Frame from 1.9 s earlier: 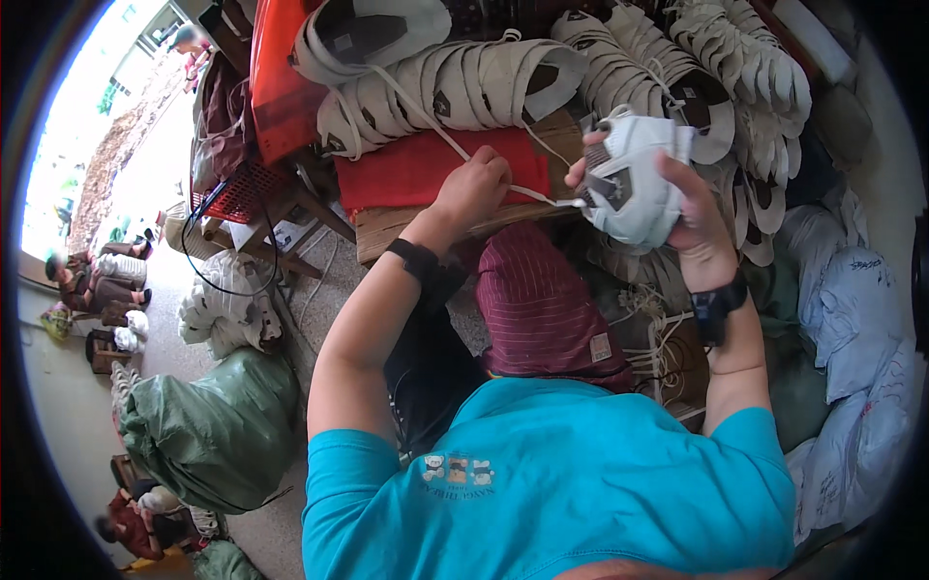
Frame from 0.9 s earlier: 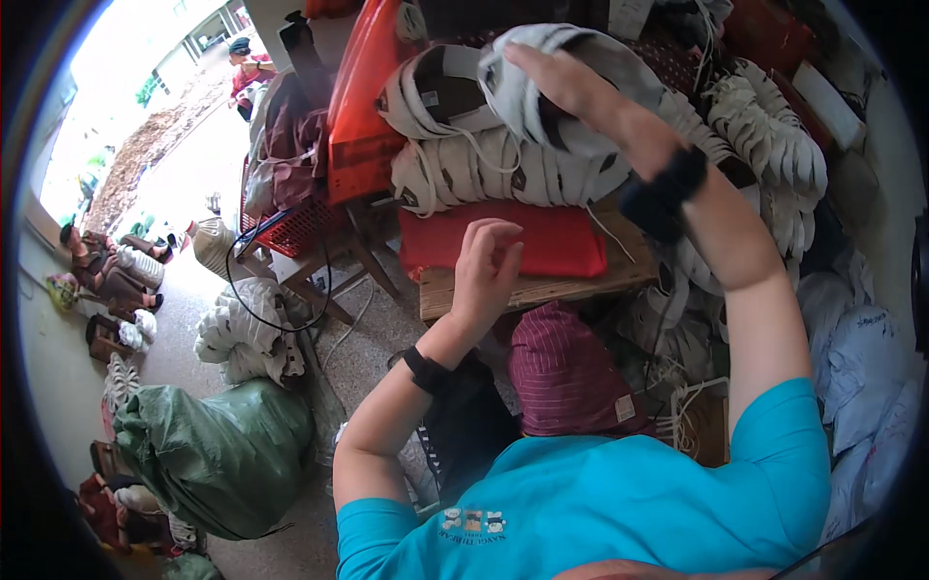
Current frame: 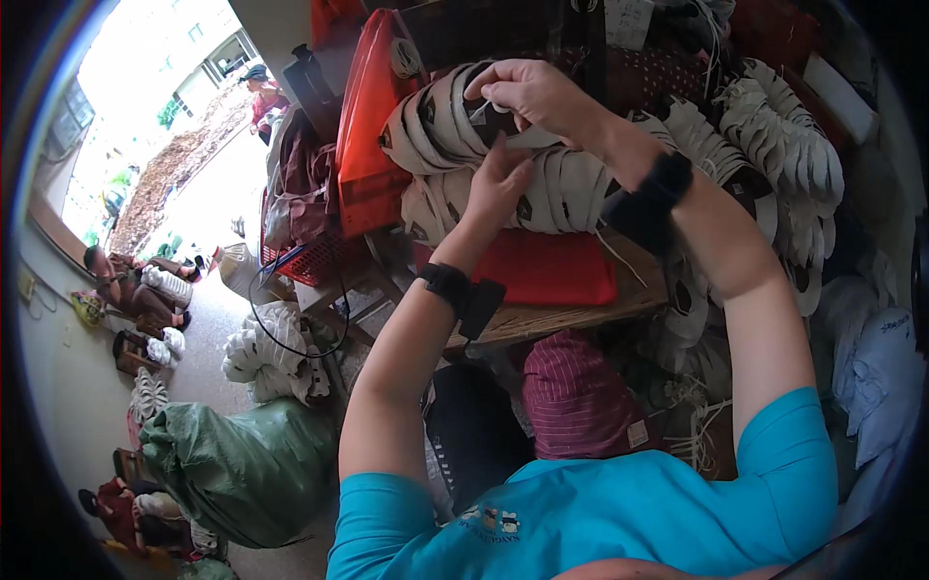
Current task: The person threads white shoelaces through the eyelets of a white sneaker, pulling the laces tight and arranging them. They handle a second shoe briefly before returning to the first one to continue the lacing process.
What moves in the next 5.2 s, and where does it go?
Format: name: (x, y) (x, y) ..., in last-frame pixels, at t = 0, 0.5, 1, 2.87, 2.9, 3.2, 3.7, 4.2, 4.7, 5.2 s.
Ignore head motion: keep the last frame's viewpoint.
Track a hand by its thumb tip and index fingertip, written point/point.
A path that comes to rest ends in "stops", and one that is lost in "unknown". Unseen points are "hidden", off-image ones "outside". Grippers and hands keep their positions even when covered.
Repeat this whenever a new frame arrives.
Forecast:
white sneaker upper with brown lining: hidden hidden hidden (415, 530) (415, 529) (415, 517) (352, 539) (303, 508) (526, 375) (587, 379)
flat white shoelace: (483, 107) (582, 160) (558, 242) stops
left hand: (529, 164)/(503, 133) (519, 161)/(505, 137) (480, 367)/(481, 359) (440, 542)/(432, 547) (439, 542)/(429, 548) (419, 530)/(418, 536) (374, 551)/(374, 550) (325, 546)/(317, 535) (470, 403)/(488, 385) (546, 365)/(506, 330)
right hand: (485, 92)/(471, 96) (674, 155)/(653, 148) (588, 336)/(578, 331) (558, 371)/(557, 356) (553, 369)/(549, 351) (567, 378)/(575, 366) (549, 390)/(559, 374) (556, 391)/(557, 371) (580, 341)/(549, 351) (630, 351)/(622, 347)

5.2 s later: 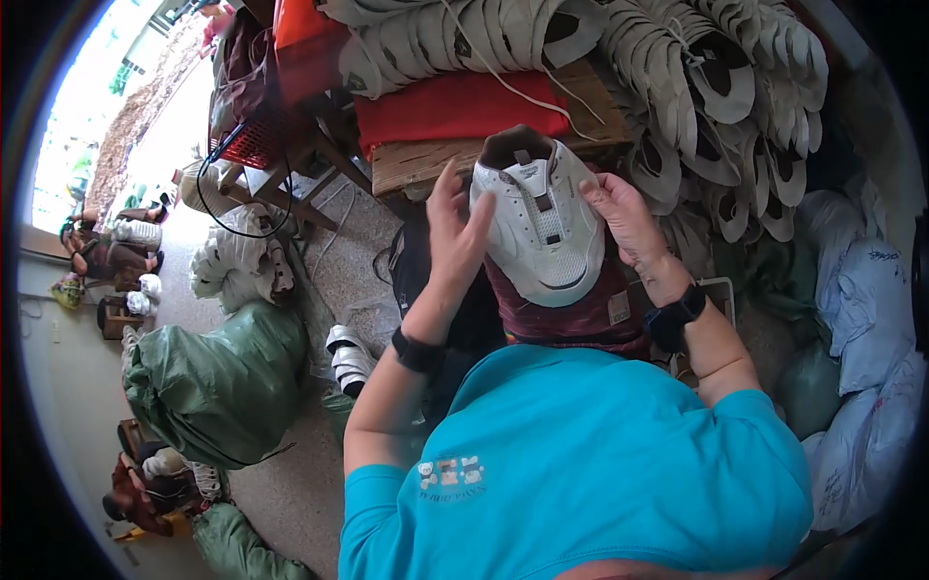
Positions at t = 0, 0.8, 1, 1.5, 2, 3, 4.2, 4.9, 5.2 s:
white sneaker upper with brown lining: (540, 217) (547, 234) (545, 236) (543, 231) (541, 227) stops
flat white shoelace: hidden hidden hidden hidden (676, 307) (612, 225) (560, 239) stops
left hand: (491, 200)/(448, 169) (520, 194)/(509, 181) (524, 187)/(504, 172) (541, 218)/(482, 170) (537, 220)/(483, 169) (522, 258)/(527, 260) (540, 256)/(546, 236) stops
right hand: (585, 183)/(578, 184) (556, 174)/(561, 148) (546, 175)/(554, 151) (690, 272)/(686, 275) (695, 287)/(688, 292) (715, 170)/(713, 157) (574, 239)/(579, 233) (561, 244)/(562, 230) (565, 236)/(570, 227)

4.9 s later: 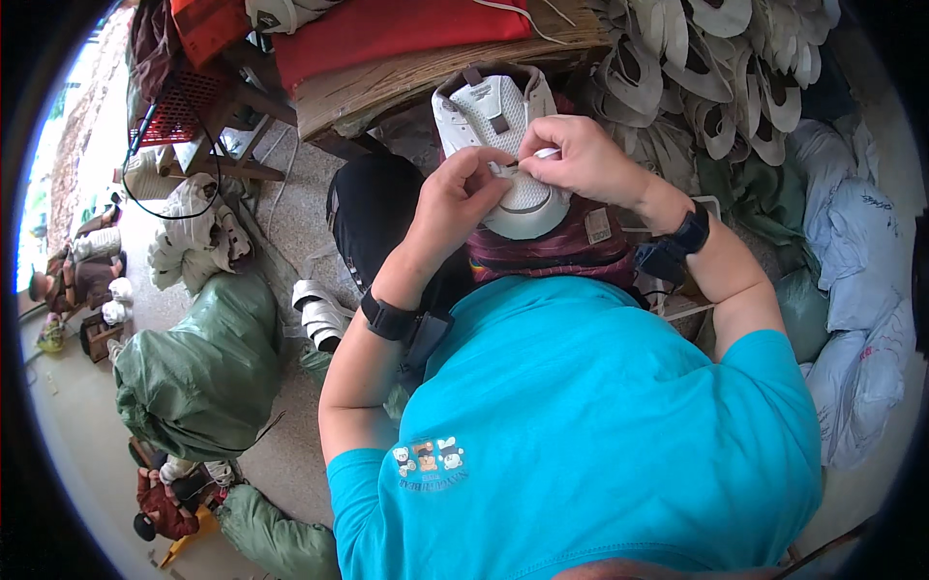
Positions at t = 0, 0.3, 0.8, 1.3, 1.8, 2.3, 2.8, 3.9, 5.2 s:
flat white shoelace: (520, 162) (520, 163) (524, 164) (406, 200) (485, 180) (531, 156) (520, 159) (489, 171) (509, 158)
left hand: (507, 186)/(508, 162) (509, 184)/(507, 164) (504, 172)/(502, 162) (228, 290)/(231, 286) (301, 198)/(313, 189) (476, 174)/(485, 193) (483, 166)/(486, 187) (470, 186)/(480, 158) (489, 83)/(497, 105)
right hand: (530, 168)/(530, 152) (534, 160)/(540, 148) (529, 170)/(526, 154) (534, 173)/(535, 155) (626, 156)/(622, 157) (732, 188)/(733, 180) (624, 133)/(616, 116) (532, 156)/(530, 129) (526, 139)/(533, 133)

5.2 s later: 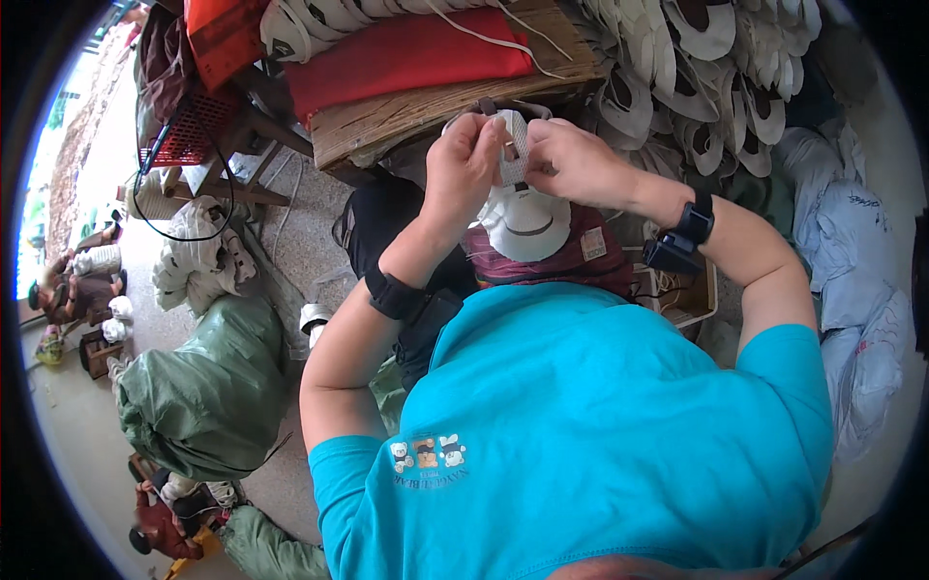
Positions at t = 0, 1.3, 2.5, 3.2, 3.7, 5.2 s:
flat white shoelace: (515, 188) (571, 153) (540, 132) (460, 173) (508, 179) (509, 176)
left hand: (498, 120)/(505, 140) (561, 204)/(566, 245) (452, 18)/(463, 180) (254, 201)/(265, 188) (228, 278)/(228, 277) (489, 185)/(474, 192)
right hand: (530, 169)/(536, 163) outside (552, 196)/(552, 183) (585, 102)/(578, 113) (739, 114)/(746, 126) (537, 180)/(560, 186)

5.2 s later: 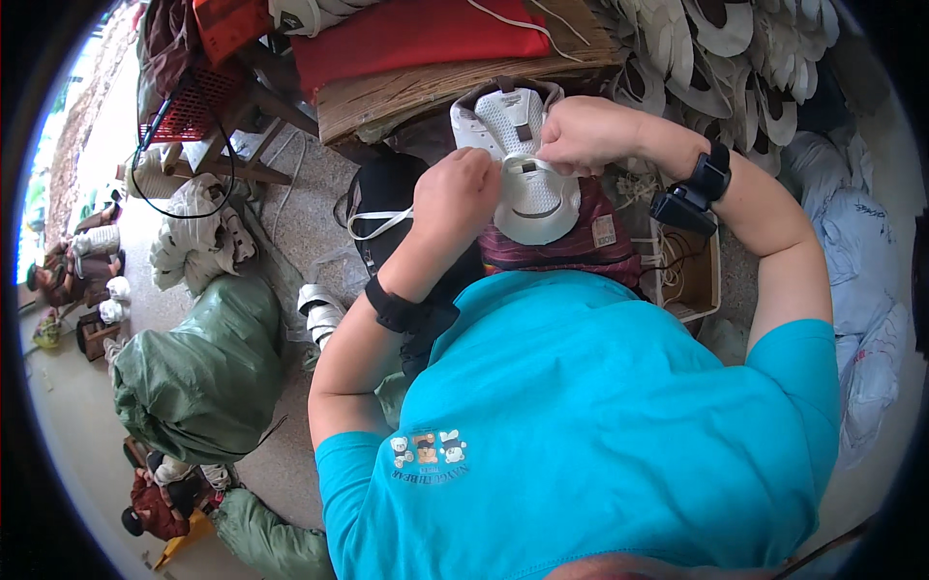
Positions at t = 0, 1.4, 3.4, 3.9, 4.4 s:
flat white shoelace: (520, 158) (522, 154) hidden (505, 65) (515, 142)
left hand: (499, 167)/(483, 173) (509, 134)/(510, 141) (483, 132)/(469, 119) (493, 73)/(500, 107) (491, 81)/(499, 109)
right hand: (549, 163)/(572, 170) (522, 130)/(537, 136) unknown

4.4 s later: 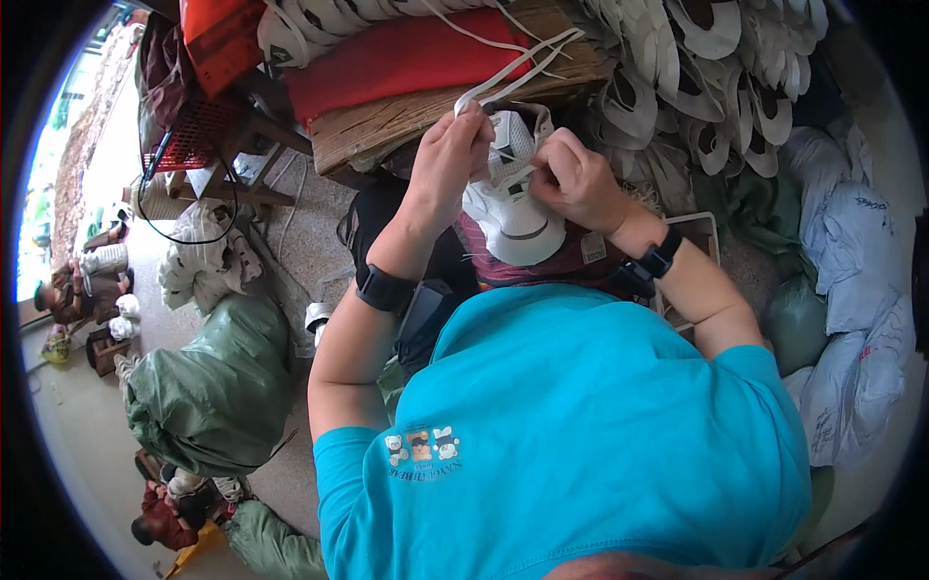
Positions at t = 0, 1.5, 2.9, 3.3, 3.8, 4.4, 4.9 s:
flat white shoelace: (501, 167) (498, 166) (492, 169) (498, 167) (505, 180) (517, 182) (513, 151)
left hand: (474, 108)/(484, 136) (461, 126)/(472, 148) (471, 130)/(481, 155) (470, 126)/(479, 154) (466, 131)/(477, 155) (469, 130)/(478, 157) (499, 89)/(496, 135)
right hand: (539, 173)/(540, 158) (539, 191)/(543, 176) (514, 205)/(520, 191) (491, 218)/(485, 201) (539, 184)/(537, 169) (558, 166)/(565, 165) (550, 251)/(538, 242)

